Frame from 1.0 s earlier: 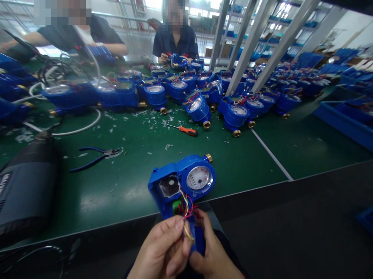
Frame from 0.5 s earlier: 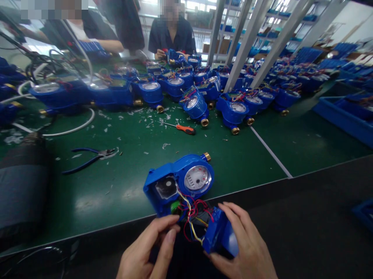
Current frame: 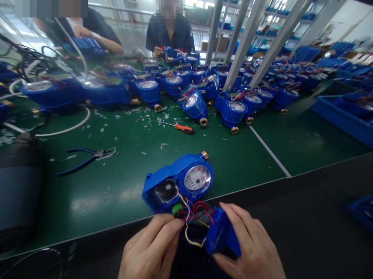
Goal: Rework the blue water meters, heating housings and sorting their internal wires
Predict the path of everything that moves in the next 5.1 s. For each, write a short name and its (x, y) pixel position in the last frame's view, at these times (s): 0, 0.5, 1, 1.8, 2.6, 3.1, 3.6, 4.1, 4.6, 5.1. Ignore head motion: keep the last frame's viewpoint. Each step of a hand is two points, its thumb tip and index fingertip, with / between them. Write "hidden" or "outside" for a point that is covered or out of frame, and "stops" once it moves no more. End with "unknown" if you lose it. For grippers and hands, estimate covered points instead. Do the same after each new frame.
blue water meter with open housing: (178, 184) (178, 184) (178, 184) (178, 184) (178, 184) (178, 184) (178, 184) (178, 182) (176, 168) (174, 166)
blue LCD module with wires: (223, 234) (225, 236) (224, 234) (222, 246) (223, 250) (214, 253) (214, 263) (213, 265) (182, 234) (149, 229)
left hand: (174, 233)/(183, 225) (169, 228)/(175, 220) (169, 229)/(174, 221) (173, 238)/(184, 226) unknown
right hand: (221, 243)/(224, 208) (217, 260)/(216, 209) (217, 260)/(214, 209) outside/(207, 217) outside/(209, 220) (234, 268)/(204, 230) (232, 235)/(196, 251) (230, 230)/(183, 256) (198, 210)/(159, 238) (168, 214)/(148, 217)

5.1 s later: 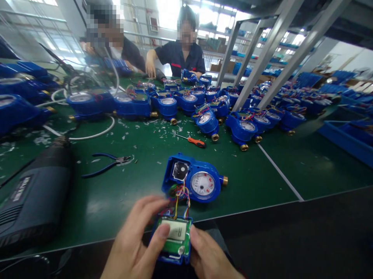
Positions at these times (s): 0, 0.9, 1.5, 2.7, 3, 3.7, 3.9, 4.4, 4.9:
blue LCD module with wires: (173, 239) (146, 205) (154, 201) stops
left hand: (163, 223)/(166, 206) (151, 206)/(157, 193) (152, 207)/(159, 192) (172, 207)/(173, 204) (172, 207)/(173, 204) (167, 204)/(170, 200) (172, 211)/(175, 202) (174, 209)/(176, 205) (174, 211)/(176, 206)
right hand: (190, 225)/(168, 227) (170, 204)/(176, 203) (181, 206)/(178, 207) (183, 208)/(179, 211) (184, 209)/(180, 210) (189, 207)/(185, 211) (189, 206)/(184, 210) (187, 209)/(182, 208) (185, 210)/(180, 211)

